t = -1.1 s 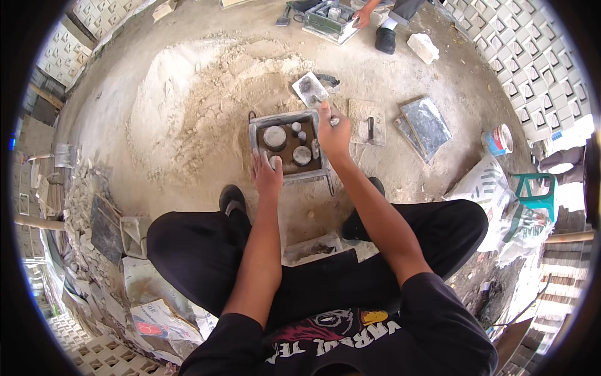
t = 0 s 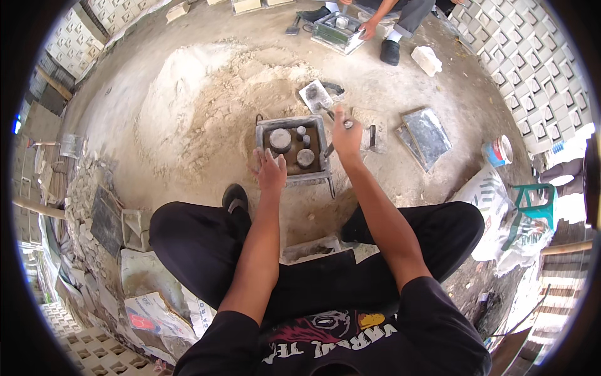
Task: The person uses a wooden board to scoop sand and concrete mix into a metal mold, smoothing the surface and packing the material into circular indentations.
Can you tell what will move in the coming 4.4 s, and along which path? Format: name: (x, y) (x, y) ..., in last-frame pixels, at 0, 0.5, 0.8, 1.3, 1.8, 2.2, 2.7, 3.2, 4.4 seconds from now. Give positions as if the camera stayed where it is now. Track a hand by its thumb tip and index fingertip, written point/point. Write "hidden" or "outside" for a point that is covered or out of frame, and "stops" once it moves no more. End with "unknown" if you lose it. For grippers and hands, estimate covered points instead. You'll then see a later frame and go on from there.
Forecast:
narrow metal hand trowel: (336, 140) (325, 146) (314, 151) (306, 147) (301, 144) (312, 149) (321, 152) (307, 152) (282, 154)
left hand: (281, 156)/(266, 150) (262, 159)/(259, 168) (259, 156)/(260, 167) (250, 166)/(256, 177) (258, 159)/(264, 178) (257, 158)/(263, 175) (256, 163)/(261, 177) (259, 168)/(263, 180) (262, 156)/(268, 167)
right hand: (338, 107)/(334, 124) (339, 105)/(340, 130) (319, 125)/(323, 145) (314, 126)/(314, 147) (313, 124)/(318, 149) (326, 129)/(332, 154) (333, 133)/(338, 154) (321, 134)/(323, 154) (296, 140)/(297, 160)

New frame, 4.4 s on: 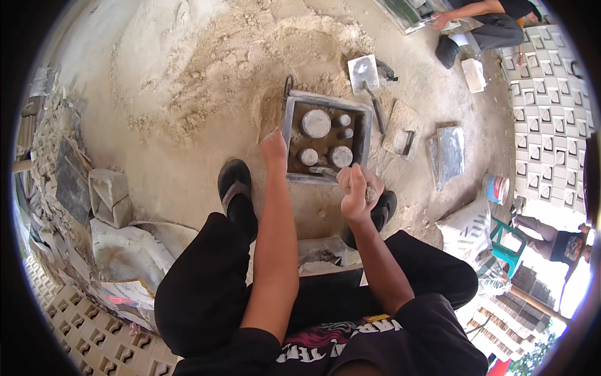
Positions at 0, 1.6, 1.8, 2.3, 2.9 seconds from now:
narrow metal hand trowel: (338, 177) (330, 181) (333, 182) (343, 180) (352, 174)
right hand: (364, 168)/(355, 192) (344, 168)/(342, 193) (349, 169)/(347, 194) (360, 169)/(356, 193) (374, 152)/(371, 181)

